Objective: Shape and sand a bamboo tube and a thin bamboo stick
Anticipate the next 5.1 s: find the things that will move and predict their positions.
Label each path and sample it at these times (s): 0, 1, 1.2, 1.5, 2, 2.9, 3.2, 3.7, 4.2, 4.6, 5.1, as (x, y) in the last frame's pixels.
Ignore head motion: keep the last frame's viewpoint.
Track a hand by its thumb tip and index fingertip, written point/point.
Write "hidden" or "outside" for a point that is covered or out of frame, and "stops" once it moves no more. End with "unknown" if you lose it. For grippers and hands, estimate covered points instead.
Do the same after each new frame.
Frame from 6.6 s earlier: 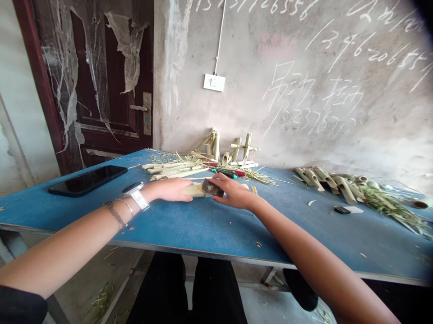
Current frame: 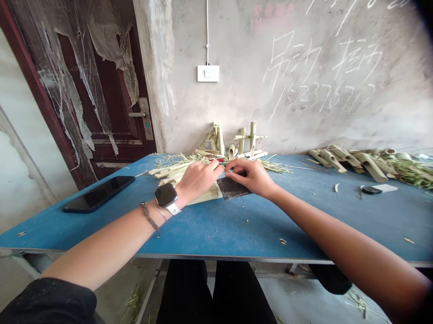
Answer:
dark sandpaper sheet: (232, 187) (233, 186) (234, 186) (234, 186) (234, 186) (240, 180) (240, 180) (235, 188) (233, 190) (232, 190) (245, 174)
left hand: (220, 171)/(219, 175) (223, 171)/(219, 161) (221, 169)/(217, 167) (220, 168)/(217, 167) (215, 162)/(214, 165) (205, 156)/(202, 158) (203, 153)/(205, 160) (222, 177)/(223, 174) (223, 175)/(221, 175) (222, 174)/(221, 176) (218, 171)/(216, 172)
right hand: (226, 175)/(226, 173) (228, 170)/(223, 172) (228, 169)/(223, 172) (228, 169)/(223, 171) (229, 168)/(226, 171) (234, 165)/(232, 168) (235, 164)/(234, 168) (229, 171)/(229, 174) (227, 173)/(228, 178) (227, 173)/(226, 177) (245, 160)/(241, 153)

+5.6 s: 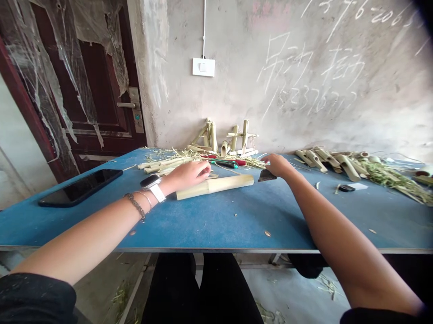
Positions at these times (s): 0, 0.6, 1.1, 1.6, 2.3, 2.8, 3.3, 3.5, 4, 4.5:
dark sandpaper sheet: (267, 176) (261, 180) (237, 185) stops
thin bamboo stick: (210, 175) hidden hidden hidden (213, 170) (216, 163) (217, 163) (215, 163) (218, 166) (217, 167)
left hand: (209, 176)/(209, 175) (207, 192)/(207, 183) (206, 188)/(205, 180) (212, 171)/(217, 171) (213, 157)/(229, 181) (212, 161)/(214, 168) (213, 165)/(212, 166) (212, 161)/(212, 162) (215, 167)/(217, 169) (216, 169)/(215, 171)
right hand: (264, 167)/(257, 165) (256, 172)/(248, 171) (246, 165)/(241, 162) (240, 160)/(237, 156) (215, 180)/(205, 169) (223, 165)/(223, 168) (224, 165)/(224, 169) (223, 167)/(222, 169) (219, 170)/(221, 170) (218, 172)/(220, 172)

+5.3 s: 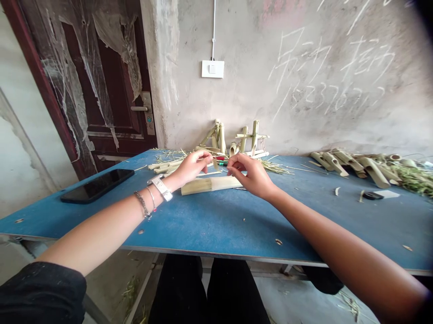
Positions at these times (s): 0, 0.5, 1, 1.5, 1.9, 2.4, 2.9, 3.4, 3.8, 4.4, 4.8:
thin bamboo stick: (217, 165) (223, 169) (213, 162) (204, 156) (206, 151) (224, 169) (224, 175) (222, 173) (218, 169) (199, 152) (196, 154)
left hand: (214, 157)/(213, 162) (224, 169)/(221, 172) (205, 155)/(205, 158) (190, 147)/(191, 150) (194, 152)/(199, 151) (224, 175)/(223, 175) (221, 177)/(222, 179) (223, 172)/(217, 174) (213, 163)/(210, 166) (188, 149)/(187, 152) (185, 143)/(184, 146)
right hand: (229, 169)/(230, 170) (227, 174)/(230, 179) (230, 177)/(233, 184) (233, 178)/(237, 184) (233, 177)/(233, 182) (230, 176)/(229, 180) (230, 179)/(231, 185) (230, 179)/(230, 186) (231, 178)/(231, 182) (239, 170)/(240, 173) (243, 165)/(246, 169)

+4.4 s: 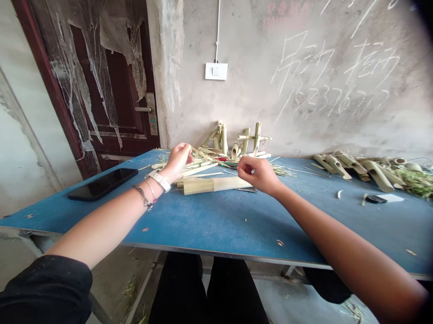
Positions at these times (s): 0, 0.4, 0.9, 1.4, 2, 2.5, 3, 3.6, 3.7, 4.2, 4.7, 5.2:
thin bamboo stick: (202, 153) (199, 154) (228, 170) stops
left hand: (191, 149)/(190, 152) (188, 143)/(188, 146) (226, 175)/(226, 174) (223, 174)/(224, 174) (225, 177)/(222, 177) (228, 176)/(223, 176) (227, 171)/(226, 170) (226, 173)/(226, 171) (225, 173)/(226, 172) (226, 174)/(224, 174) (226, 174)/(225, 174) (226, 174)/(228, 171)
right hand: (241, 171)/(242, 174) (246, 166)/(248, 170) (231, 175)/(231, 176) (229, 173)/(228, 175) (230, 176)/(230, 177) (227, 175)/(231, 176) (234, 173)/(231, 174) (232, 173)/(230, 174) (232, 173)/(229, 174) (232, 175)/(229, 175) (233, 175)/(232, 176) (232, 176)/(231, 178)

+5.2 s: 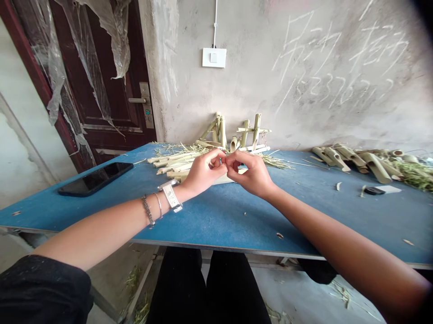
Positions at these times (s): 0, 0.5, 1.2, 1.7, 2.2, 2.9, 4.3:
thin bamboo stick: (225, 162) (220, 157) (200, 145) (206, 145) (221, 160) (228, 158) (225, 161)
left hand: (225, 167)/(227, 164) (213, 151)/(211, 152) (185, 136)/(182, 137) (193, 148)/(196, 141) (217, 160)/(220, 162) (226, 161)/(225, 163) (224, 165)/(222, 165)
right hand: (231, 169)/(230, 171) (237, 166)/(236, 168) (261, 146)/(263, 146) (252, 154)/(244, 148) (228, 169)/(223, 165) (230, 162)/(231, 161) (230, 167)/(231, 170)

